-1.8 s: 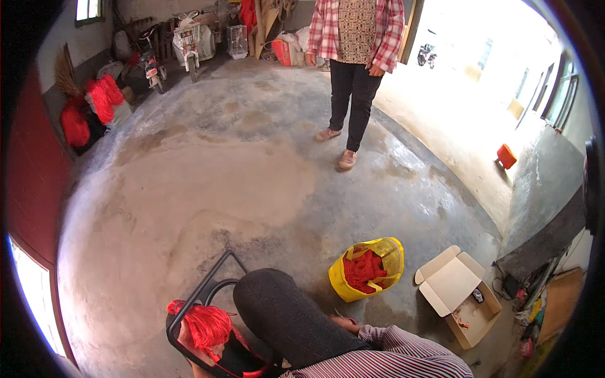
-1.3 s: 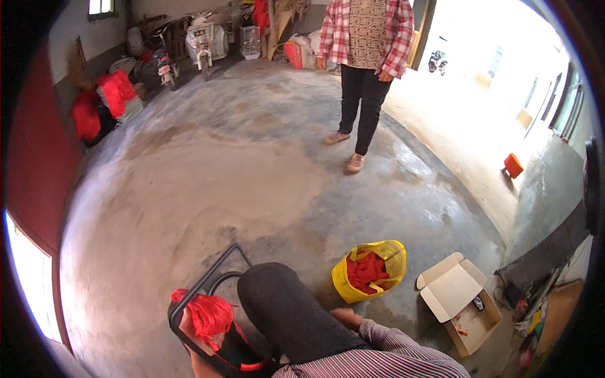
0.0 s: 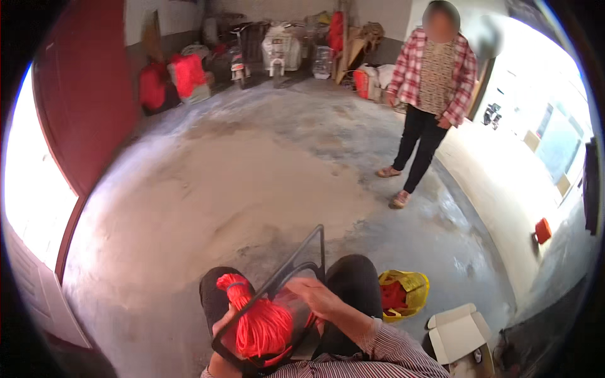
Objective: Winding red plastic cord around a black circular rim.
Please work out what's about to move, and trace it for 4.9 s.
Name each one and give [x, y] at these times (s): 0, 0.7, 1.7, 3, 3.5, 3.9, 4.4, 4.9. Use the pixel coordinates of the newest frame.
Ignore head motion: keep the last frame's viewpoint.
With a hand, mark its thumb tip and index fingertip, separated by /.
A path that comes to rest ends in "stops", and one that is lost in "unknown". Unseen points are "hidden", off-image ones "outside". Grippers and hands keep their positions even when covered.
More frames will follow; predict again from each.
black frame with circular rim: [279, 307] [271, 310] [259, 314] [263, 316] [265, 318] [280, 319] [298, 320] [285, 318]
bundle of red plastic cord: [257, 321] [285, 299] [278, 315] [322, 330] [345, 301] [294, 335] [290, 333] [331, 312]
left hand: [235, 302]/[257, 296] [209, 294]/[262, 296] [235, 306]/[244, 295] [236, 293]/[257, 304] [234, 310]/[241, 297] [240, 309]/[264, 301] [271, 322]/[282, 307] [227, 305]/[274, 309]
right hand: [294, 283]/[283, 287] [296, 288]/[284, 290] [263, 323]/[260, 298] [325, 311]/[309, 312] [365, 271]/[351, 277] [318, 330]/[303, 306] [310, 304]/[298, 297] [344, 288]/[323, 284]

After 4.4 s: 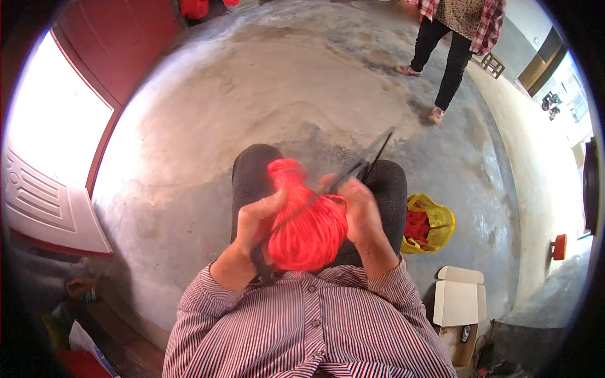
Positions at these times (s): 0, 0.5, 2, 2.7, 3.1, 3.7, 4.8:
black frame with circular rim: [317, 203] [303, 196] [313, 200] [296, 197] [277, 193] [289, 193] [297, 194]
bundle of red plastic cord: [304, 219] [355, 209] [300, 214] [349, 209] [436, 247] [305, 190] [320, 198]
left hand: [287, 197]/[303, 186] [242, 169]/[293, 184] [272, 189]/[293, 183] [227, 172]/[283, 186] [250, 181]/[259, 164] [269, 189]/[279, 171] [279, 189]/[285, 176]
right hand: [335, 190]/[323, 180] [375, 182]/[354, 173] [316, 199]/[321, 184] [363, 192]/[349, 182] [465, 213]/[440, 221] [296, 175]/[295, 167] [298, 198]/[301, 189]

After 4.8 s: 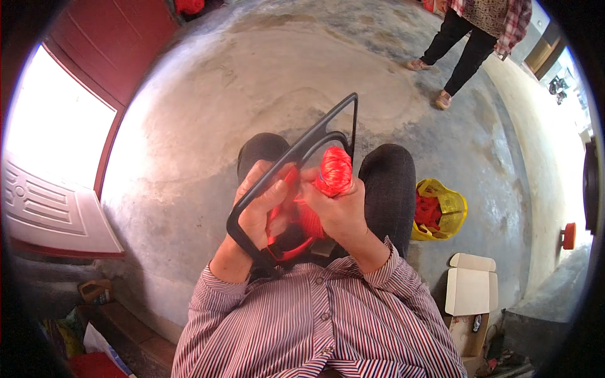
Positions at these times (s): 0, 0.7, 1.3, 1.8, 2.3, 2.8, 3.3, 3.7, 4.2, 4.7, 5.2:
black frame with circular rim: [301, 184] [306, 188] [329, 199] [298, 188] [276, 185] [301, 184] [317, 188] [341, 202] [296, 182] stops
bundle of red plastic cord: [326, 187] [302, 211] [309, 191] [424, 188] [408, 244] [322, 210] [299, 215] [301, 222] [407, 201] [313, 199] [311, 198]
left hand: [281, 180]/[288, 166] [259, 171]/[295, 164] [261, 176]/[299, 174] [246, 174]/[280, 169] [239, 174]/[249, 157] [260, 185]/[289, 173] [265, 187]/[293, 175] [286, 190]/[303, 175] [252, 175]/[280, 165] [266, 184]/[279, 164] [269, 188]/[282, 164]
right hand: [302, 189]/[305, 178] [311, 221]/[313, 180] [346, 161]/[316, 154] [443, 163]/[425, 159] [434, 218]/[409, 201] [329, 220]/[316, 183] [313, 201]/[318, 182] [325, 176]/[300, 170] [446, 179]/[413, 177] [308, 178]/[304, 169] [297, 174]/[295, 170]

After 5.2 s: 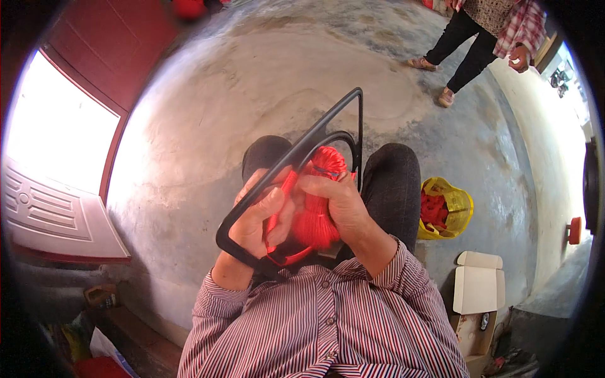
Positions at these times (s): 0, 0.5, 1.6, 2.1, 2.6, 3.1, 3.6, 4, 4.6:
black frame with circular rim: [301, 187] [309, 189] [274, 188] [313, 181] [305, 177] [314, 172] [336, 184] [338, 190] [327, 195]
bundle of red plastic cord: [318, 200] [322, 205] [342, 186] [290, 211] [327, 192] [323, 180] [328, 136] [329, 150] [328, 151]
left hand: [275, 192]/[288, 167] [283, 187]/[293, 166] [224, 179]/[245, 173] [231, 160]/[290, 157] [250, 162]/[277, 171] [259, 167]/[288, 174] [311, 207]/[314, 192] [309, 216]/[313, 206] [301, 220]/[305, 216]
right hand: [304, 177]/[301, 173] [309, 180]/[308, 181] [356, 178]/[341, 158] [290, 213]/[291, 181] [331, 177]/[317, 169] [329, 159]/[318, 155] [380, 117]/[346, 108] [374, 122]/[346, 115] [379, 126]/[355, 119]

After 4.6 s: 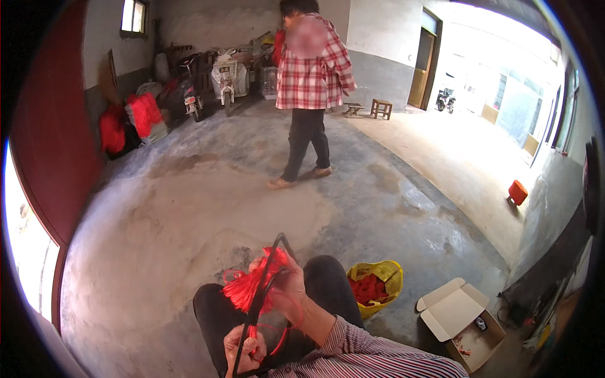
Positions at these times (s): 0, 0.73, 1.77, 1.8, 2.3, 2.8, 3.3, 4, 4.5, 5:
black frame with circular rim: [265, 314] [263, 313] [248, 311] [247, 312] [239, 324] [250, 324] [252, 327] [245, 323] [259, 321] [256, 321]
bundle of red plastic cord: [253, 283] [250, 280] [288, 299] [280, 308] [269, 322] [222, 306] [233, 304] [290, 303] [234, 306] [228, 305]
left hand: [252, 336]/[254, 334] [248, 342]/[250, 338] [233, 339]/[234, 324] [232, 339]/[234, 323] [213, 323]/[216, 318] [223, 330]/[223, 324] [237, 331]/[234, 321] [217, 325]/[221, 328] [239, 333]/[235, 333] [236, 328]/[233, 328]
right hand: [284, 254]/[265, 255] [280, 262]/[261, 266] [313, 278]/[277, 281] [302, 288]/[270, 289] [267, 316]/[255, 308] [238, 306]/[229, 303] [233, 314]/[231, 296] [290, 295]/[289, 288] [253, 309]/[243, 300] [270, 368]/[263, 363]

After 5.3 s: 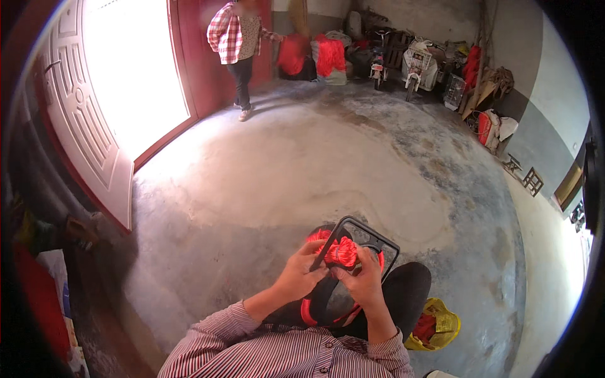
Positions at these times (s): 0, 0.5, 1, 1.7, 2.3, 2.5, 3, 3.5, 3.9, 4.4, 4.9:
black frame with circular rim: [346, 276] [343, 274] [333, 271] [353, 280] [351, 277] [341, 272] [335, 271] [348, 276] [345, 280] [327, 270] [348, 277]
bundle of red plastic cord: [337, 250] [380, 251] [450, 292] [352, 260] [358, 254] [402, 273] [379, 301] [332, 251] [361, 252] [375, 317] [333, 252]
left hand: [325, 273]/[326, 268] [325, 269]/[329, 258] [310, 258]/[311, 261] [335, 275]/[332, 271] [334, 276]/[342, 262] [317, 265]/[320, 260] [308, 260]/[307, 265] [326, 275]/[324, 271] [329, 271]/[333, 255] [303, 256]/[304, 260] [323, 273]/[319, 272]
right hand: [338, 265]/[348, 247] [387, 259]/[388, 249] [468, 283]/[451, 267] [350, 266]/[350, 260] [350, 265]/[365, 247] [431, 268]/[415, 254] [383, 284]/[380, 276] [353, 267]/[356, 253] [369, 262]/[379, 241] [384, 310]/[374, 298] [346, 260]/[340, 254]

